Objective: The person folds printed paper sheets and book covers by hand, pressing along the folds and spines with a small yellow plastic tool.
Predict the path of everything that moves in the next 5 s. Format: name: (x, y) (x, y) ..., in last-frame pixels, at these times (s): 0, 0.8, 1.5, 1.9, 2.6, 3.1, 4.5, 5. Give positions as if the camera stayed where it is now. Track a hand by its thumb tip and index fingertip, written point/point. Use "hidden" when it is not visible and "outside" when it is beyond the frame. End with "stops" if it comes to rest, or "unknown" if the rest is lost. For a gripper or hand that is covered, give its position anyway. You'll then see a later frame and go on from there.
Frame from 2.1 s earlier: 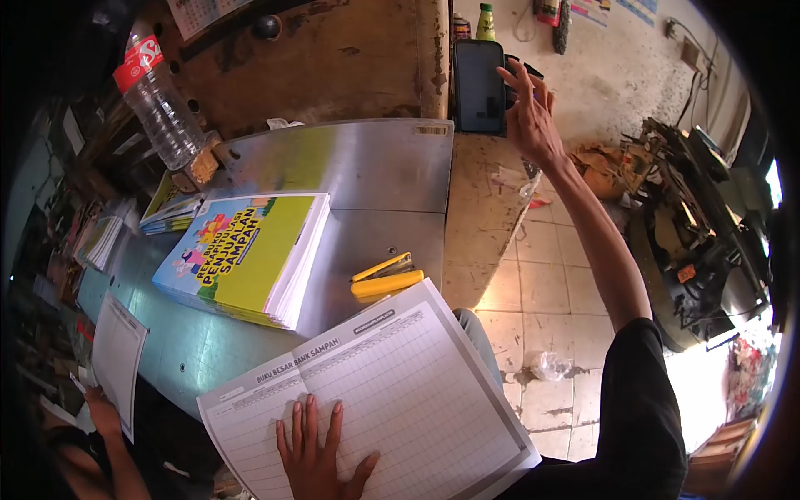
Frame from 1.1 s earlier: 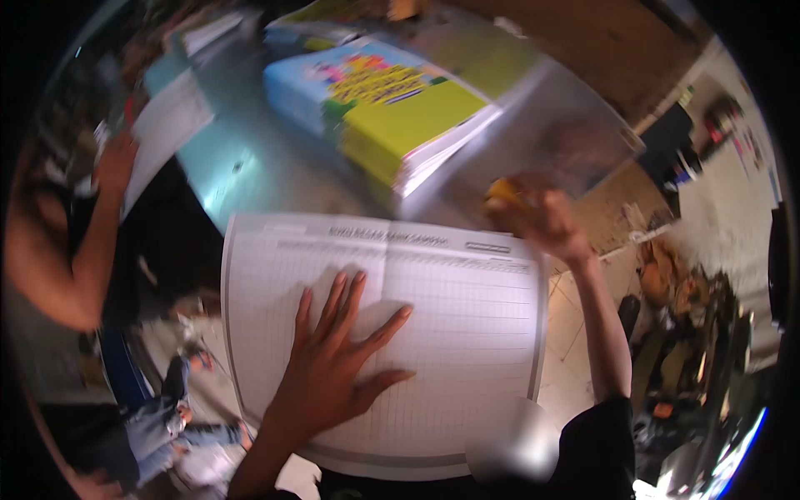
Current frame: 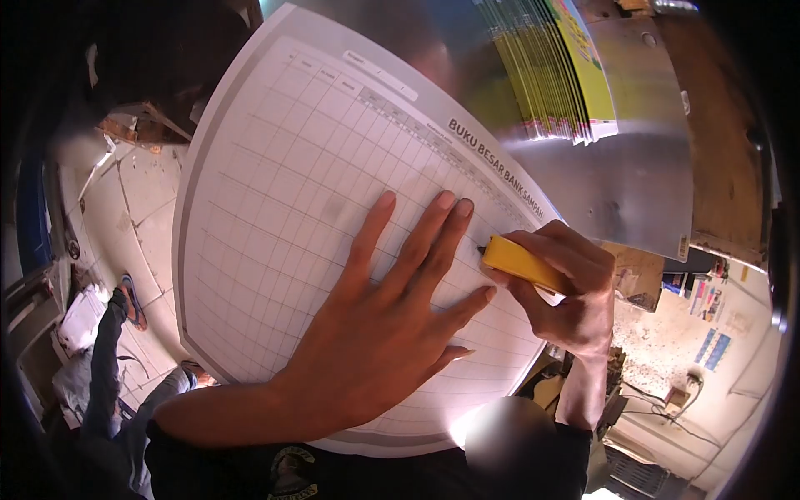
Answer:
yellow stapler: (525, 265) (517, 266) (542, 248) (522, 273) (512, 276) (492, 286) (527, 263) (515, 280)
right hand: (503, 275)/(507, 233) (499, 274)/(506, 230) (535, 242)/(529, 222) (507, 283)/(512, 242) (499, 282)/(505, 246) (500, 288)/(499, 268) (503, 277)/(508, 235) (494, 294)/(505, 246)

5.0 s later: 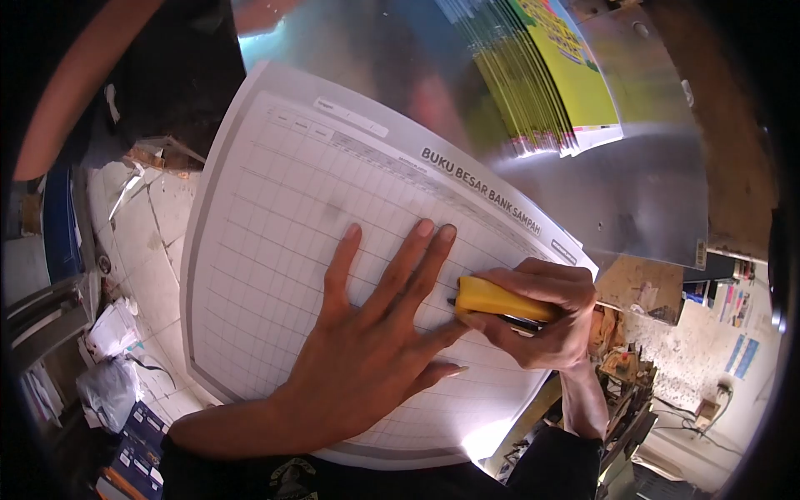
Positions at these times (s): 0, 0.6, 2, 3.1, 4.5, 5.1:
yellow stapler: (504, 302) (555, 230) (552, 231) (548, 230) (479, 381) (465, 385)
open ledger booklet with blue-green cover: (400, 290) (400, 290) (400, 290) (400, 290) (419, 280) (413, 271)
right hand: (479, 318)/(484, 269) (534, 228)/(538, 191) (540, 242)/(537, 215) (539, 245)/(537, 210) (458, 389)/(465, 359) (455, 390)/(453, 354)

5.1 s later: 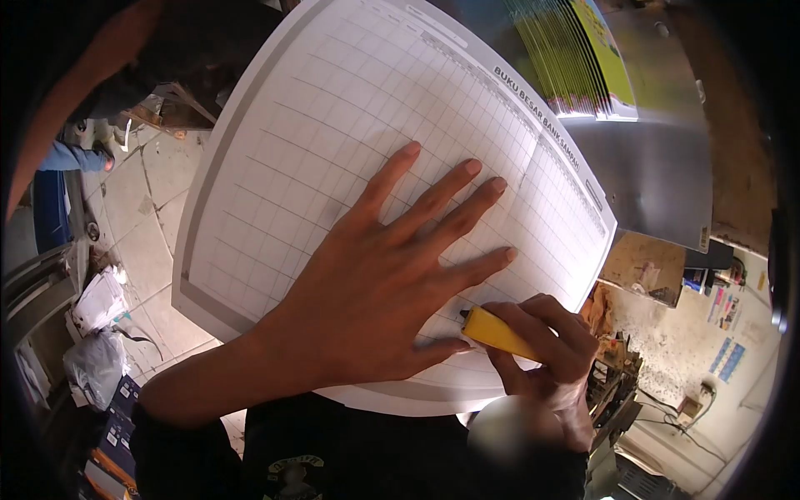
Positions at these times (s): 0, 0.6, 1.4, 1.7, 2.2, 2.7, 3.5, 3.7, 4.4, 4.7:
yellow stapler: (502, 335) (512, 321) (573, 260) (572, 267) (572, 270) (574, 272) (507, 342) (502, 342) (504, 338) (496, 344)
left hand: (466, 349)/(511, 262) (463, 351)/(503, 262) (452, 321)/(492, 306) (446, 311)/(476, 306) (470, 332)/(483, 299) (459, 338)/(488, 265) (455, 353)/(470, 244) (452, 363)/(473, 245) (460, 356)/(470, 249) (461, 356)/(470, 251)
right hand: (489, 343)/(495, 299) (486, 330)/(496, 298) (565, 260)/(555, 236) (564, 269)/(565, 246) (565, 271)/(556, 246) (553, 279)/(553, 247) (487, 343)/(492, 308) (487, 342)/(487, 308) (482, 342)/(489, 302) (471, 347)/(487, 307)

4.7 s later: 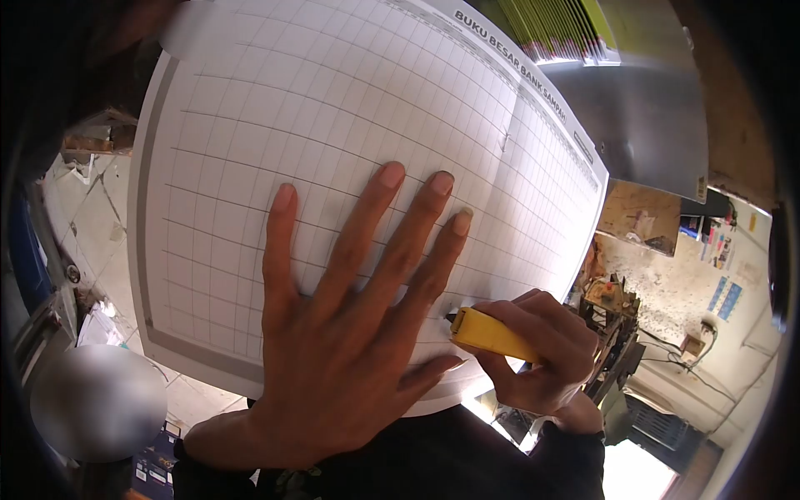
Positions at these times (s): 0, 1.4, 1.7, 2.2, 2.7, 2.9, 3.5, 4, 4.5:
yellow stapler: (495, 336) (657, 204) (620, 139) (612, 141) (615, 142) (634, 155) (674, 238) (686, 273) (697, 317)
open ledger booklet with blue-green cover: (419, 206) (419, 206) (419, 206) (419, 206) (423, 202) (422, 218) (476, 252) (374, 106) (99, 64)
left hand: (458, 354)/(452, 238) (440, 358)/(468, 317) (451, 342)/(488, 298) (434, 335)/(460, 295) (430, 399)/(509, 338) (418, 403)/(498, 346) (443, 445)/(515, 398) unknown
right hand: (468, 340)/(481, 299) (635, 204)/(667, 177) (616, 136)/(616, 116) (611, 142)/(609, 122) (610, 137)/(607, 117) (638, 157)/(621, 134) (682, 238)/(671, 207) (688, 258)/(675, 222) (699, 325)/(708, 286)

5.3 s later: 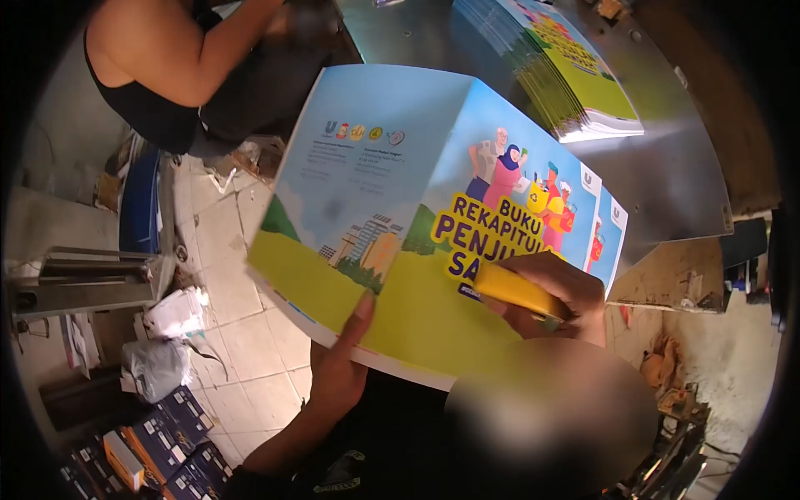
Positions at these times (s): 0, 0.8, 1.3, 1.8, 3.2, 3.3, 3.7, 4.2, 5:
yellow stapler: (520, 292) (471, 287) (469, 288) (495, 256) (533, 208) (533, 209) (534, 208) (533, 208) (534, 216)
open ledger booklet with blue-green cover: (419, 225) (402, 236) (402, 234) (421, 235) (486, 229) stops
left hand: (343, 305)/(355, 283) (379, 346)/(383, 319) (384, 340)/(399, 324) (395, 337)/(406, 317) (426, 275)/(444, 265) (423, 282)/(426, 286) (425, 273)/(407, 234) (444, 276)/(444, 239) (416, 312)/(424, 304)
right hand: (500, 304)/(504, 263) (461, 300)/(449, 262) (466, 303)/(447, 261) (492, 253)/(481, 222) (506, 226)/(517, 189) (507, 226)/(518, 189) (507, 224)/(517, 186) (511, 226)/(518, 187) (514, 231)/(523, 206)

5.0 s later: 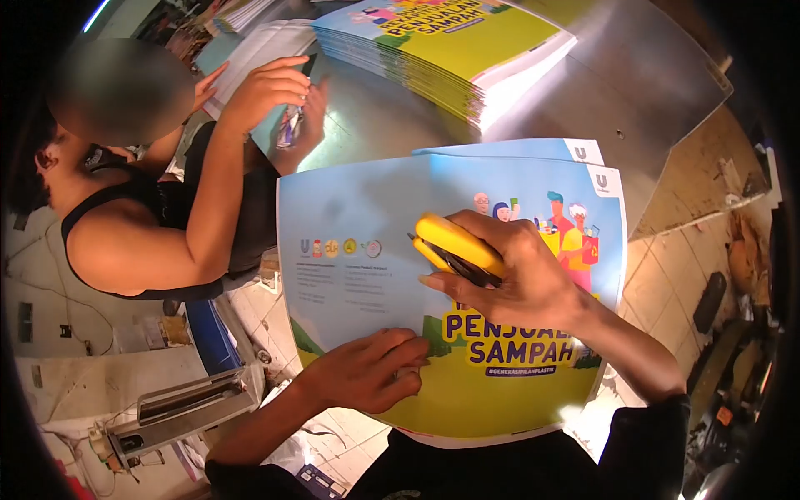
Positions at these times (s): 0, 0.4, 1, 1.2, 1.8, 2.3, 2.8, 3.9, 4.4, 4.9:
yellow stapler: (459, 249) (453, 248) (454, 255) (465, 229) (471, 234) (459, 261) (443, 265) (598, 109) (604, 100) (604, 100)
left hand: (404, 375)/(397, 372) (405, 360)/(389, 375) (272, 306)/(252, 302) (287, 293)/(289, 295) (383, 290)/(365, 226) (436, 296)/(429, 225) (432, 297)/(420, 227) (429, 285)/(432, 245) (422, 282)/(442, 260) (417, 259)/(449, 238)
right hand: (440, 280)/(442, 247) (435, 277)/(442, 247) (438, 288)/(432, 246) (448, 252)/(446, 214) (476, 252)/(462, 219) (482, 270)/(454, 246) (473, 269)/(435, 245) (583, 110)/(596, 98) (509, 173)/(523, 151) (504, 174)/(520, 150)

